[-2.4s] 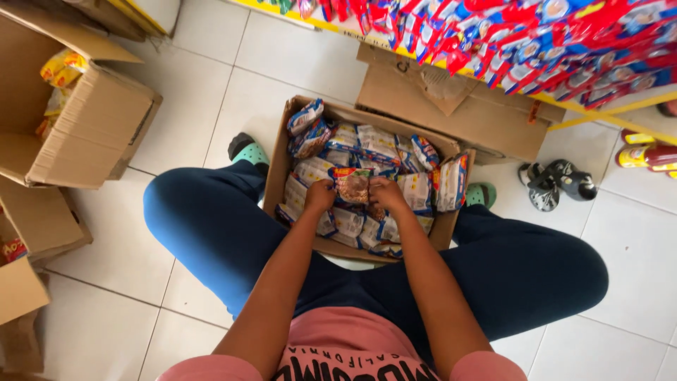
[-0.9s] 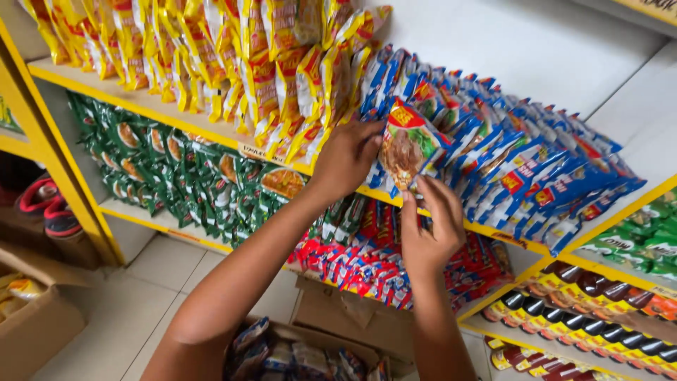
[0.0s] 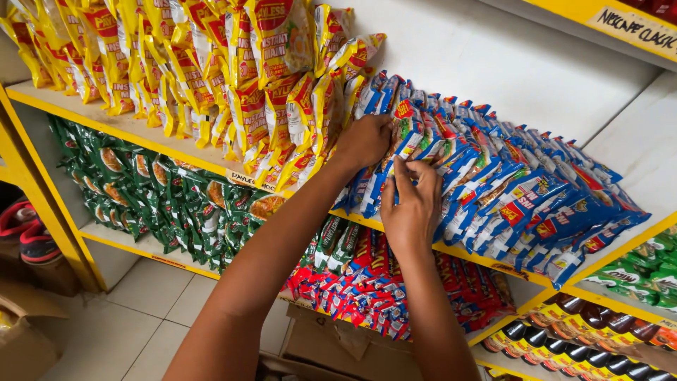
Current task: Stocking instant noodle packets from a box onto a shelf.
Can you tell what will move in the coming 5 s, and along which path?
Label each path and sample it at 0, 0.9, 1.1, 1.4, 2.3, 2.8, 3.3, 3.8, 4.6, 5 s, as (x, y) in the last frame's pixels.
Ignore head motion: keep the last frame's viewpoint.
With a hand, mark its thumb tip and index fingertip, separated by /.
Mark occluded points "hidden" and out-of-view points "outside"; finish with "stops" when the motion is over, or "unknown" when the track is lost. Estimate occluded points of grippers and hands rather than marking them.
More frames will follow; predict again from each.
blue instant noodle packet: hidden hidden hidden hidden outside outside outside outside (295, 374) (306, 332)
left hand: (390, 126)/(392, 123) (392, 135)/(393, 133) (388, 129)/(388, 130) (388, 120)/(385, 122) outside outside outside outside (273, 374)/(269, 375) (280, 329)/(276, 320)
right hand: (389, 181)/(398, 157) (384, 184)/(393, 160) (389, 187)/(394, 162) (391, 198)/(394, 171) outside outside outside outside outside/(317, 375) (320, 367)/(327, 345)

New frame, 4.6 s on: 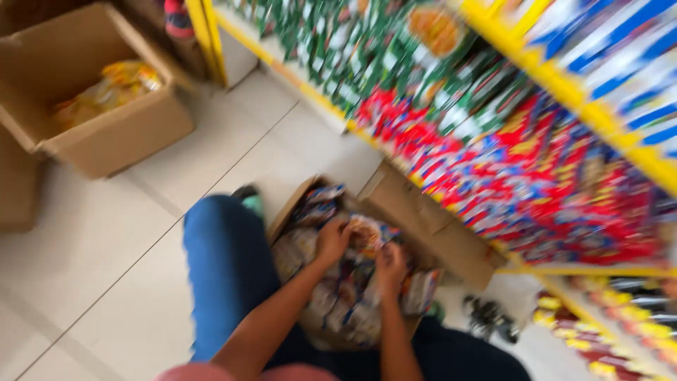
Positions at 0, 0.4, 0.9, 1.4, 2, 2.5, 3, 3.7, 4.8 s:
blue instant noodle packet: (368, 235) (400, 210) (593, 75) outside outside outside outside hidden hidden
left hand: (349, 227)/(346, 226) (375, 197)/(373, 187) (536, 59)/(545, 13) outside outside outside outside (444, 169)/(451, 161) (339, 285)/(330, 283)
right hand: (380, 247)/(386, 244) (402, 245)/(417, 230) (547, 160)/(583, 128) (638, 27)/outside (628, 18)/outside (638, 10)/outside (625, 32)/outside (444, 198)/(451, 179) (349, 293)/(347, 294)

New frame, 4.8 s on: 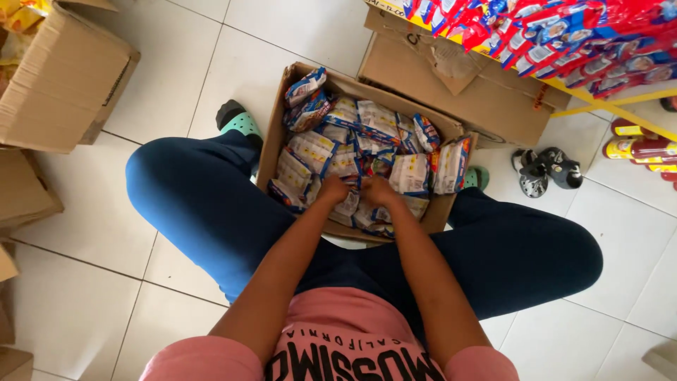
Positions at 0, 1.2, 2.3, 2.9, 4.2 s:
blue instant noodle packet: (351, 190) (338, 185) (328, 137) (398, 112) hidden
left hand: (348, 187)/(339, 187) (323, 166)/(320, 171) (312, 138)/(305, 134) (361, 108)/(355, 78) unknown
right hand: (360, 193)/(359, 193) (347, 188)/(345, 183) (338, 156)/(349, 137) (410, 157)/(442, 131) unknown

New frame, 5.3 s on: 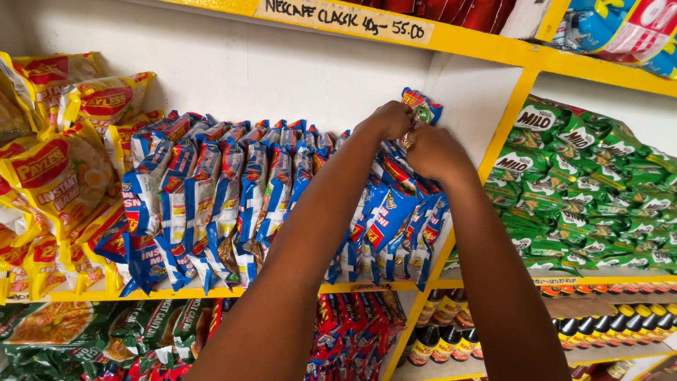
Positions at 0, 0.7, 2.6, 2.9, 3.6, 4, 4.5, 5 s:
blue instant noodle packet: (420, 114) (419, 128) hidden hidden hidden hidden hidden hidden
left hand: (414, 119)/(408, 119) (402, 132)/(393, 131) unknown
right hand: (413, 149)/(410, 144) (433, 146)/(427, 133) outside outside outside outside outside outside

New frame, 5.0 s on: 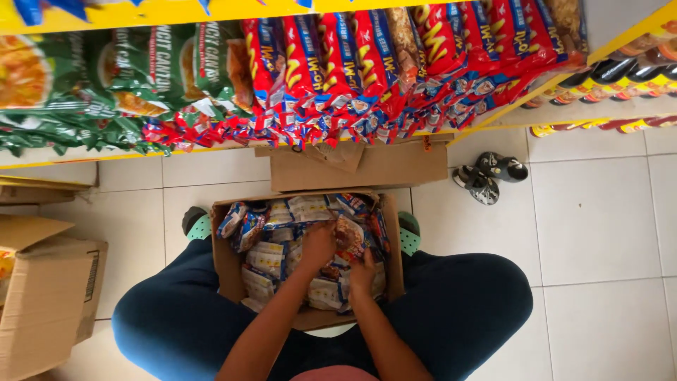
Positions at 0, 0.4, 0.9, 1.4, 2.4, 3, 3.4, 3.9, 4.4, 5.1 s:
blue instant noodle packet: (352, 238) (344, 232) (340, 217) (370, 203) hidden hidden hidden hidden hidden hidden
left hand: (332, 234)/(336, 223) (318, 234)/(323, 224) (298, 230)/(301, 209) (299, 241)/(295, 194) unknown
right hand: (353, 257)/(363, 247) (351, 250)/(357, 236) (357, 238)/(370, 215) (401, 230)/(429, 197) unknown

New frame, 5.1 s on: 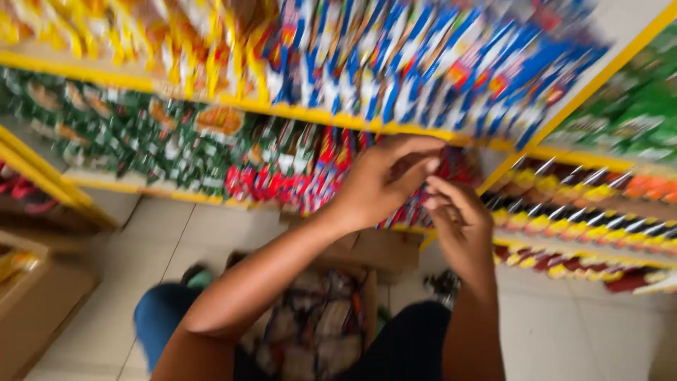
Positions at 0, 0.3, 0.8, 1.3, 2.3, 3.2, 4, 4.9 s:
blue instant noodle packet: hidden (251, 289) (251, 289) (251, 289) (252, 299) (275, 283) (283, 279) (464, 179)
left hand: (430, 166)/(437, 147) (312, 271)/(314, 264) (284, 329)/(281, 327) (246, 331)/(241, 324) (245, 334)/(242, 326) (258, 307)/(253, 294) (262, 293)/(261, 276) (387, 182)/(405, 154)
right hand: (432, 202)/(432, 179) (333, 277)/(329, 268) (304, 342)/(298, 334) (284, 357)/(278, 344) (268, 314)/(265, 294) (288, 297)/(293, 291) (306, 284)/(310, 271) (456, 201)/(477, 187)

